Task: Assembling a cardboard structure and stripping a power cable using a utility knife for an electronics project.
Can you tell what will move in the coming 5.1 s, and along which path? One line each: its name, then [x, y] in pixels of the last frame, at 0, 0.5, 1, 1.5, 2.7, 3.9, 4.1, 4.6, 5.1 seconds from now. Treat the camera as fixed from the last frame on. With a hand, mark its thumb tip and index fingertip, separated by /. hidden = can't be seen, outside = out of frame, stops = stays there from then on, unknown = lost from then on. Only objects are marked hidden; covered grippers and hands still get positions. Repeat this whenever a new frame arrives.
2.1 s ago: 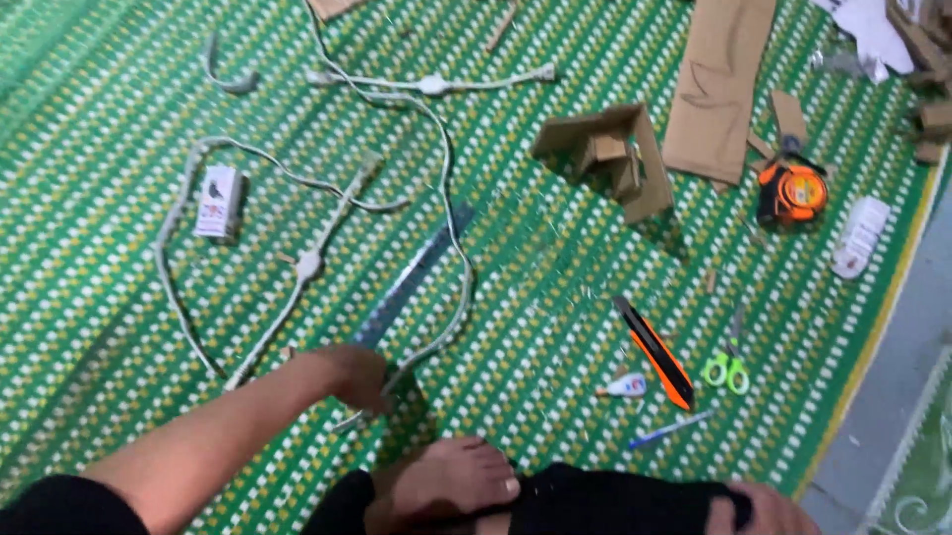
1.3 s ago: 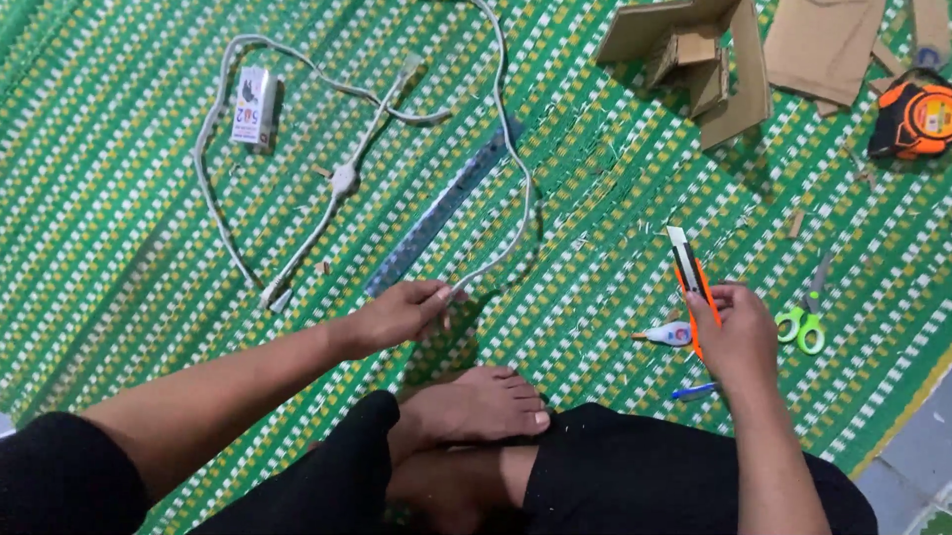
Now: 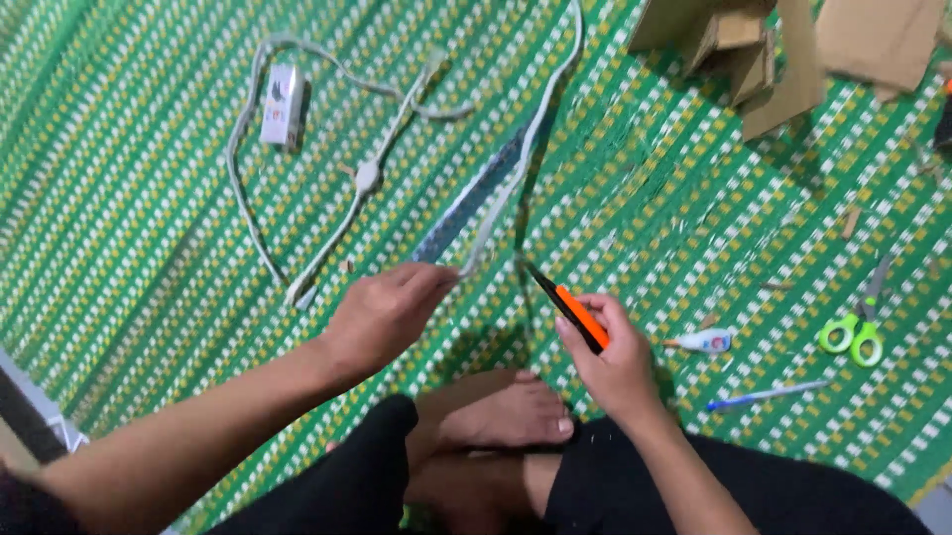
orange and black utility knife: [573, 312] [589, 306] [592, 307] [591, 307] [601, 319] [561, 335] [558, 345] [562, 368] [581, 362]
white cable with tapered end: [573, 52] [515, 63] [519, 75] [441, 104] [362, 268] stops
white flat cable piece: [268, 45] [268, 45] [268, 45] [268, 45] hidden [564, 260] [569, 262] [551, 316] [539, 380]
left hand: [444, 280]/[449, 274] [223, 289]/[265, 268] [277, 291]/[278, 293] [232, 210]/[207, 190] unknown
right hand: [558, 323]/[574, 307] [579, 319]/[589, 308] [582, 323]/[590, 315] [585, 319]/[593, 315] [589, 331]/[600, 323] [525, 350]/[542, 351] [521, 351]/[536, 350] [528, 374]/[534, 367] [548, 361]/[550, 344]

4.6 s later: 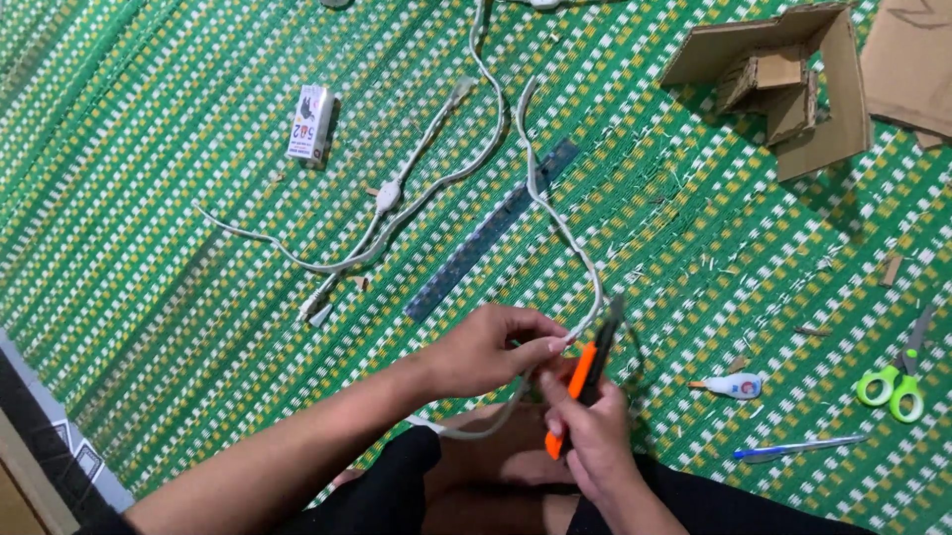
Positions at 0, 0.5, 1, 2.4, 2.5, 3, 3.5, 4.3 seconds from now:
orange and black utility knife: [586, 379] [608, 374] [613, 403] [596, 392] stops
white flat cable piece: [583, 327] [564, 394] [548, 372] [542, 344] stops
left hand: [552, 350]/[564, 348] [527, 415]/[519, 412] [560, 391]/[557, 400] [551, 356]/[534, 358] [552, 360]/[536, 356] [552, 361]/[533, 351] [553, 363]/[527, 354] [555, 362]/[526, 355]
right hand: [548, 382]/[554, 373] [571, 369]/[573, 349] [592, 412]/[606, 400] [583, 391]/[606, 381] [581, 394]/[602, 381] [578, 391]/[594, 379] stops

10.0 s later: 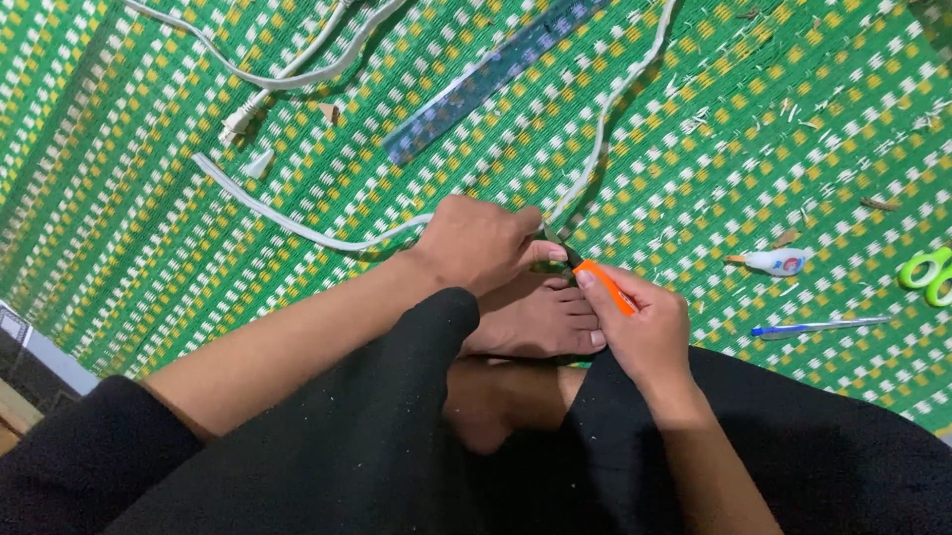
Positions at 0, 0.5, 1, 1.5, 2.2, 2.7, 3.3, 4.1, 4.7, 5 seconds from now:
left hand: [561, 249]/[514, 237] [552, 247]/[519, 238] [548, 244]/[513, 238] [555, 249]/[510, 242] [556, 248]/[515, 238] [542, 239]/[515, 230] [558, 244]/[520, 231] [554, 245]/[513, 238] [550, 246]/[513, 235] [537, 243]/[505, 234]

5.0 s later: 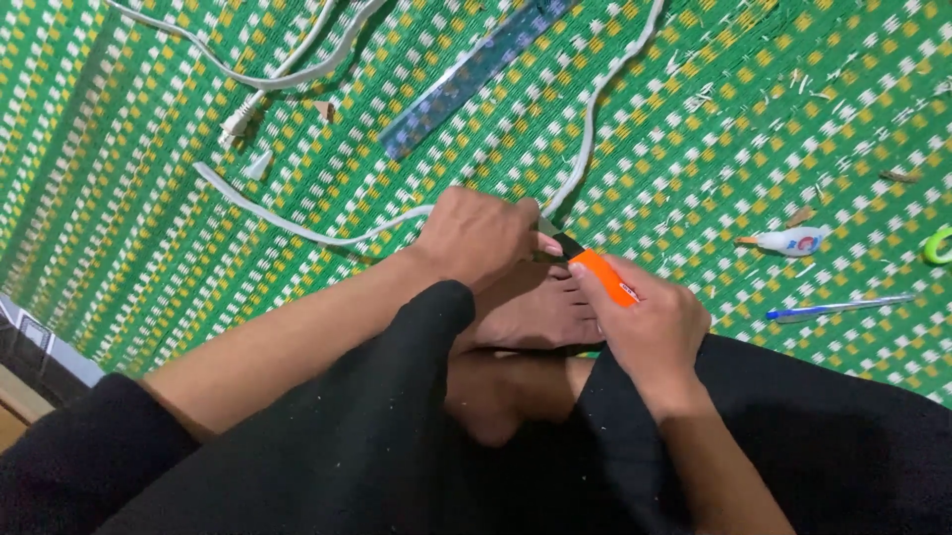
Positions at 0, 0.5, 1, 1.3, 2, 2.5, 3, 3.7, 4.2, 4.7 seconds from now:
orange and black utility knife: [595, 270] [596, 267] [596, 268] [596, 268] [595, 266] [594, 266] [611, 251] [601, 257] stops
white flat cable piece: [546, 214] [552, 216] [541, 212] [545, 214] [549, 210] [548, 210] [557, 210] [559, 200] stops
left hand: [544, 235]/[510, 227] [554, 237]/[512, 230] [567, 237]/[527, 233] [566, 238]/[525, 238] [556, 233]/[521, 240] [542, 228]/[520, 222] [564, 227]/[520, 232] [569, 232]/[531, 217] [549, 223]/[516, 216] [569, 241]/[531, 213]
right hand: [580, 271]/[603, 257] [576, 267]/[605, 254] [580, 268]/[593, 257] [582, 267]/[599, 255] [577, 265]/[612, 255] [571, 264]/[613, 253] [585, 250]/[623, 244] [585, 258]/[607, 248] [580, 260]/[615, 249] [579, 258]/[604, 250]

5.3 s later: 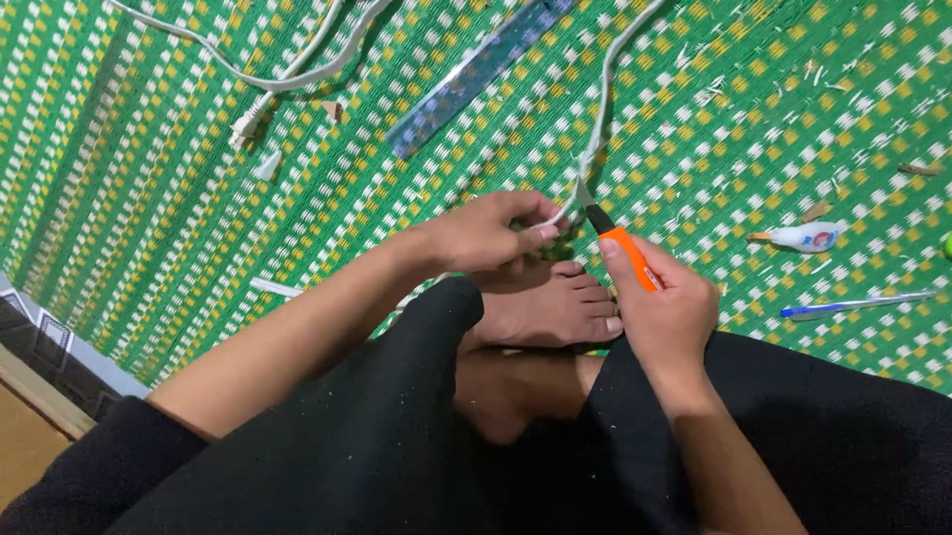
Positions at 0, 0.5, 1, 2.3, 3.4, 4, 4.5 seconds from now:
orange and black utility knife: [622, 248] [600, 261] [605, 255] stops
white flat cable piece: [562, 214] [561, 230] [554, 210] [553, 209] [556, 201] stops
left hand: [550, 232]/[554, 229] [577, 246]/[545, 254] [556, 221]/[531, 218] [559, 221]/[523, 216] [560, 225]/[530, 214] [567, 229]/[531, 206] [569, 229]/[544, 197]
right hand: [601, 244]/[621, 239] [579, 262]/[604, 247] [591, 254]/[614, 244] [585, 255]/[616, 246] [589, 254]/[619, 246] [587, 251]/[613, 243] [582, 249]/[604, 242]

